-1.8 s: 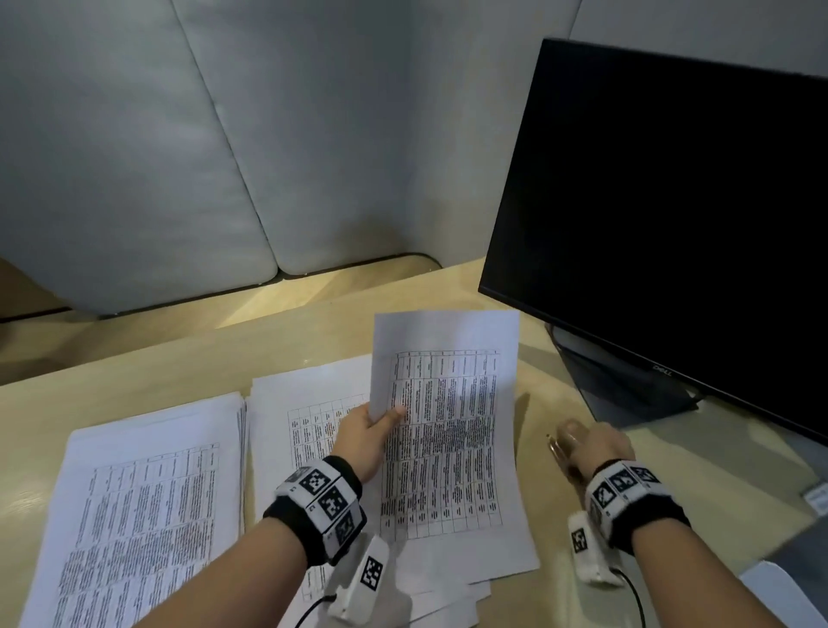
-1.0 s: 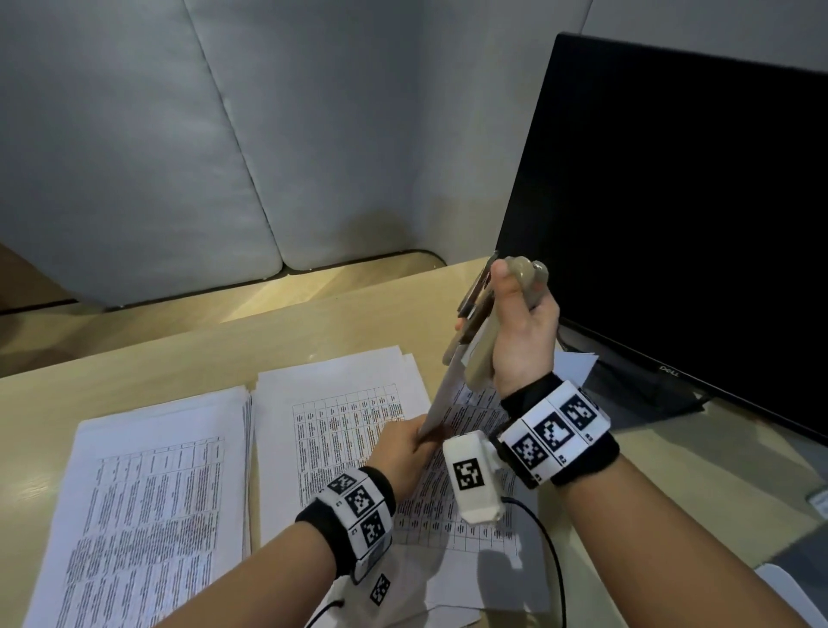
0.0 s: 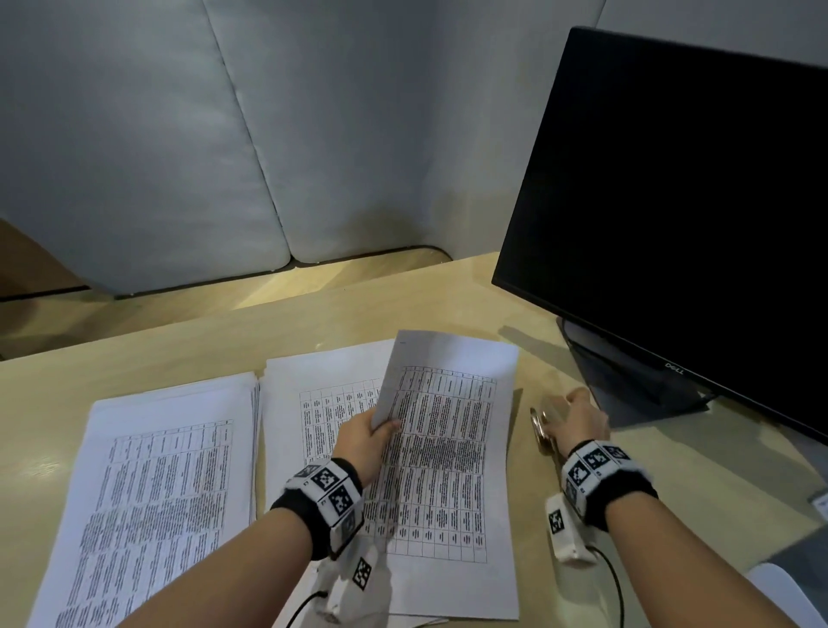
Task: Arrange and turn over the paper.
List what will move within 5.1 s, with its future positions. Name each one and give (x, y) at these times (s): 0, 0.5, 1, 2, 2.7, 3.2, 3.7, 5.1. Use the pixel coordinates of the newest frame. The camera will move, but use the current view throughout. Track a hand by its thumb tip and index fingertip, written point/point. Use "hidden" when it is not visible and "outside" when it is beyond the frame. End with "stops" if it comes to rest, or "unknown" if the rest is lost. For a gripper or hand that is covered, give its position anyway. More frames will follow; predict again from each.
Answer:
set of printed sheets: (442, 466) (325, 446) (163, 519) (143, 520) stops
set of printed sheets: (323, 421) (323, 421) (323, 421) (343, 458) (386, 480) (420, 513) (433, 497) (427, 486)
left hand: (397, 415)/(397, 426) (268, 397)/(265, 391) (105, 491)/(79, 490) (308, 417)/(303, 406) (393, 399)/(383, 382) (419, 435)/(409, 421) (359, 416)/(357, 415) (388, 416)/(378, 402)
right hand: (549, 420)/(570, 405) (399, 417)/(412, 373) (231, 486)/(241, 465) (408, 414)/(434, 381) (437, 400)/(432, 392) (430, 410)/(425, 405) (491, 389)/(486, 377) (496, 370)/(506, 340)

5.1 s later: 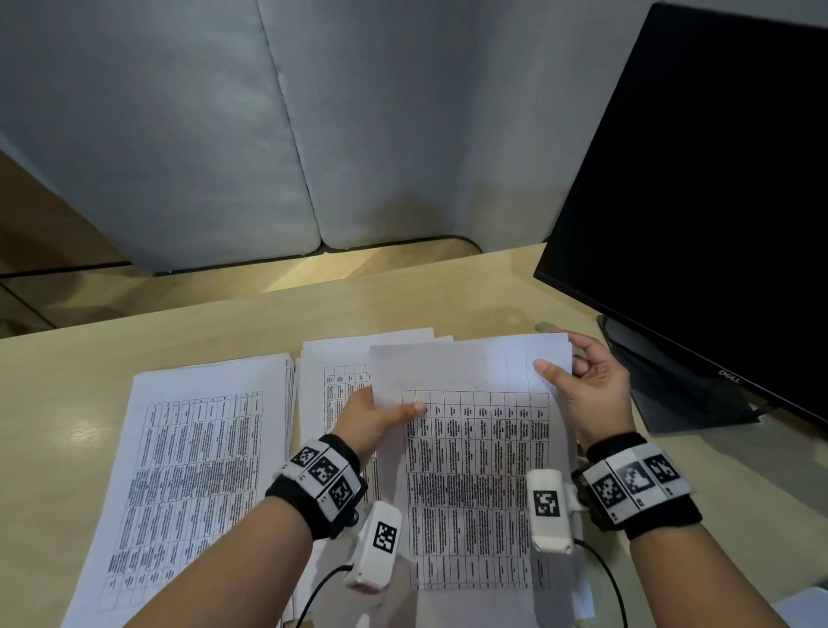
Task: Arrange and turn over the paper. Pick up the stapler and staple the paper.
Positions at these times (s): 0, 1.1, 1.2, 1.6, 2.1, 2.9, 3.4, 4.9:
beige stapler: (584, 428) (584, 428) (584, 428) (584, 428) (585, 428) (537, 383) (516, 387) (492, 405)
set of printed sheets: (479, 479) (477, 476) (476, 477) (471, 478) (466, 479) (463, 479) (467, 489) (469, 499)
left hand: (425, 406)/(415, 390) (436, 401)/(411, 394) (430, 407)/(413, 391) (429, 406)/(414, 398) (426, 406)/(406, 410) (417, 412)/(404, 403) (476, 390)/(464, 364) (468, 397)/(452, 406)
right hand: (539, 366)/(552, 336) (542, 360)/(546, 346) (541, 361)/(543, 350) (554, 362)/(554, 360) (576, 438)/(597, 431) (510, 389)/(514, 373) (487, 401)/(505, 391) (465, 410)/(486, 404)

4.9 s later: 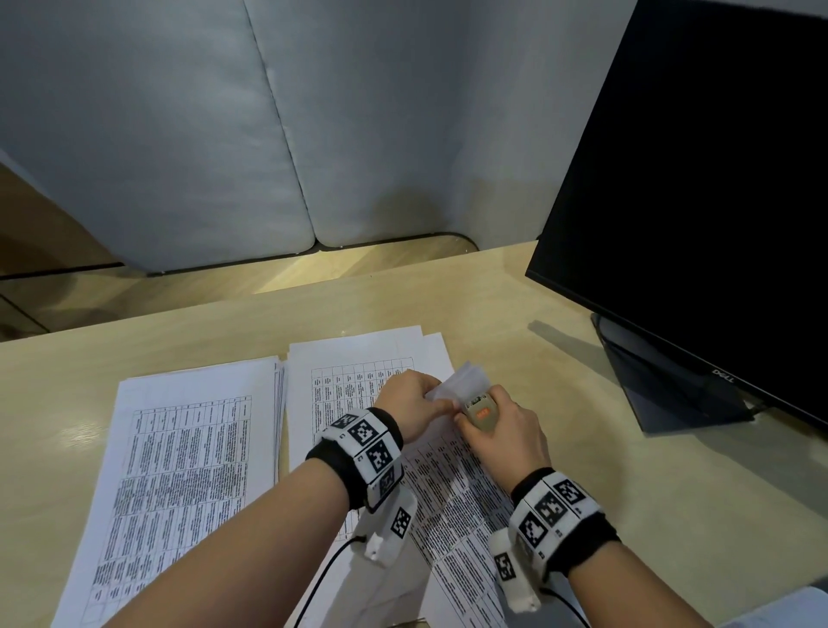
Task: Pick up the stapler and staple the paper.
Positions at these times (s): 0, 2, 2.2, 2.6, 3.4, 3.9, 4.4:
beige stapler: (481, 410) hidden outside (632, 439) (613, 441) stops
set of printed sheets: (459, 505) hidden (451, 501) (482, 509) (460, 476) (439, 413) (423, 348)

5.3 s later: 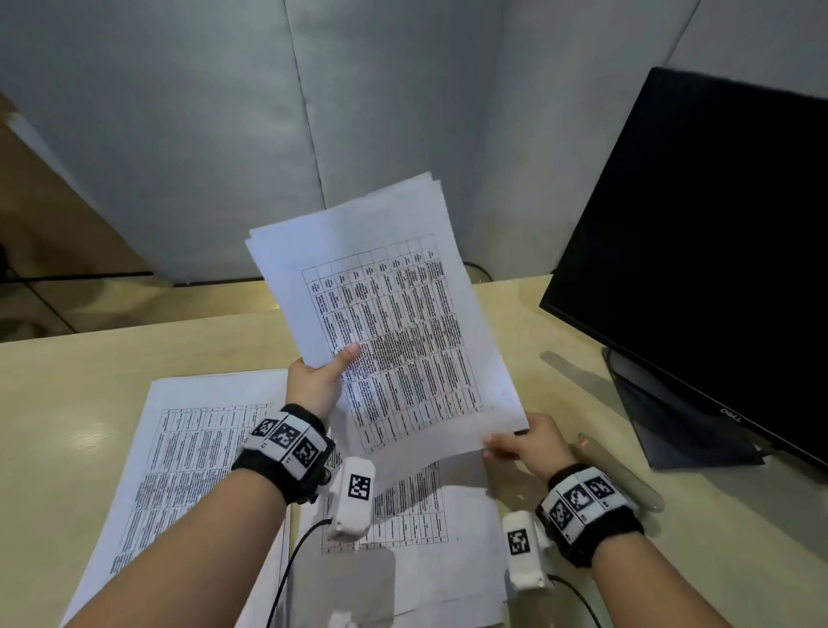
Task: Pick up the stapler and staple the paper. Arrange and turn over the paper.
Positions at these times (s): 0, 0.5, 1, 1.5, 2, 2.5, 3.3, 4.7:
beige stapler: (618, 473) (618, 473) hidden hidden hidden hidden (461, 425) (471, 429)
set of printed sheets: (391, 337) (379, 328) (432, 410) (445, 486) (460, 512) (469, 513) (467, 509) (491, 500)
left hand: (358, 341)/(350, 343) (345, 333)/(318, 359) (404, 376)/(331, 310) (421, 403)/(407, 387) (469, 420)/(454, 415) (418, 407)/(416, 410) (430, 409)/(424, 421) (436, 430)/(436, 436)
right hand: (484, 441)/(487, 430) (483, 396)/(498, 379) (492, 384)/(473, 349) (480, 399)/(490, 396) (479, 402)/(471, 405) (568, 426)/(585, 413) (426, 434)/(455, 423) (433, 434)/(459, 429)

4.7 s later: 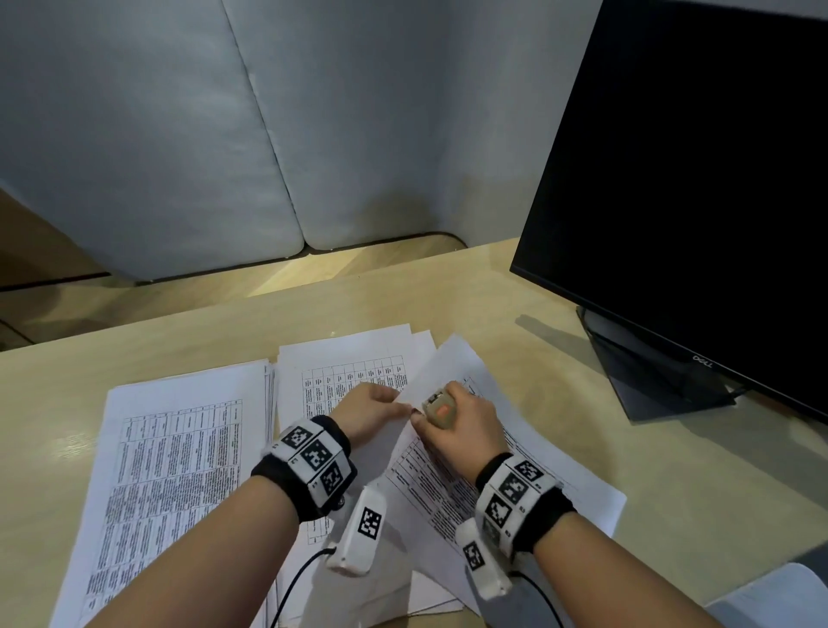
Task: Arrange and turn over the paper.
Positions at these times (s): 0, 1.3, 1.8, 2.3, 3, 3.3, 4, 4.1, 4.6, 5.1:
beige stapler: (440, 408) outside outside (805, 537) (624, 442) (624, 442) hidden hidden hidden hidden
set of printed sheets: (472, 473) hidden hidden (449, 476) (460, 465) (443, 470) (443, 425) (437, 415) (418, 350) (426, 341)
right hand: (408, 413)/(435, 405) outside outside (748, 527)/(798, 554) (511, 390)/(525, 351) (492, 390)/(489, 378) (492, 370)/(498, 341) (485, 362)/(505, 309) (474, 354)/(484, 335) (473, 346)/(486, 317)

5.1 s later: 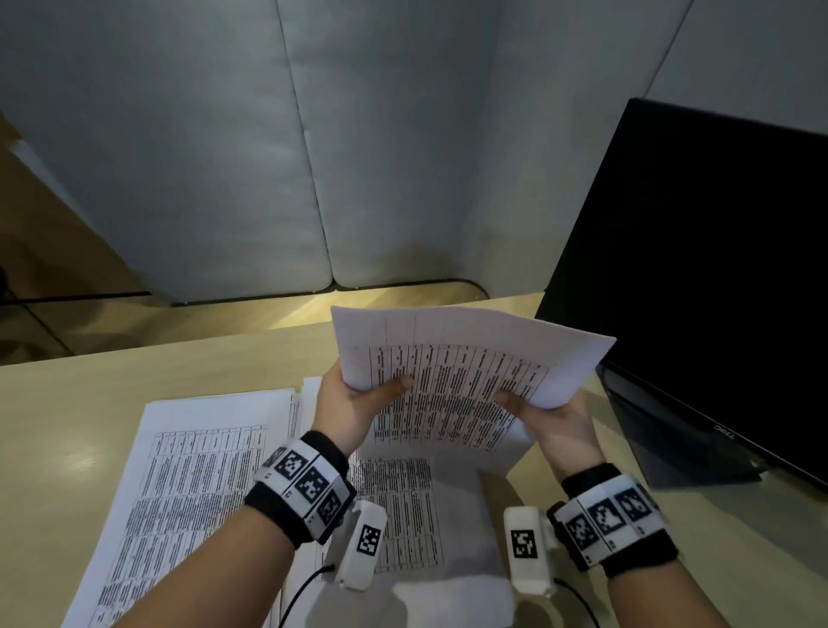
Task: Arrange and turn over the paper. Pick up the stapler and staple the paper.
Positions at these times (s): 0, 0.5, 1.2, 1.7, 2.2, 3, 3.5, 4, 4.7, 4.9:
beige stapler: hidden hidden (568, 334) (505, 355) (583, 366) (603, 522) stops
set of printed sheets: (453, 386) (451, 473) (471, 488) (476, 506) (465, 507) (380, 477) (197, 526) (185, 515) stops
left hand: (416, 379)/(395, 349) (404, 416)/(402, 436) (435, 438)/(441, 454) (445, 458)/(448, 481) (430, 456)/(433, 469) (319, 418)/(326, 420) (139, 478)/(119, 488) (299, 444)/(291, 410) (340, 458)/(315, 433) (342, 454)/(307, 429)
right hand: (497, 395)/(511, 369) (543, 447)/(543, 440) (538, 330)/(570, 313) (492, 322)/(497, 335) (554, 351)/(587, 356) (452, 468)/(458, 433) (277, 502)/(295, 465) (396, 448)/(446, 414) (453, 454)/(467, 430) (462, 456)/(465, 434)

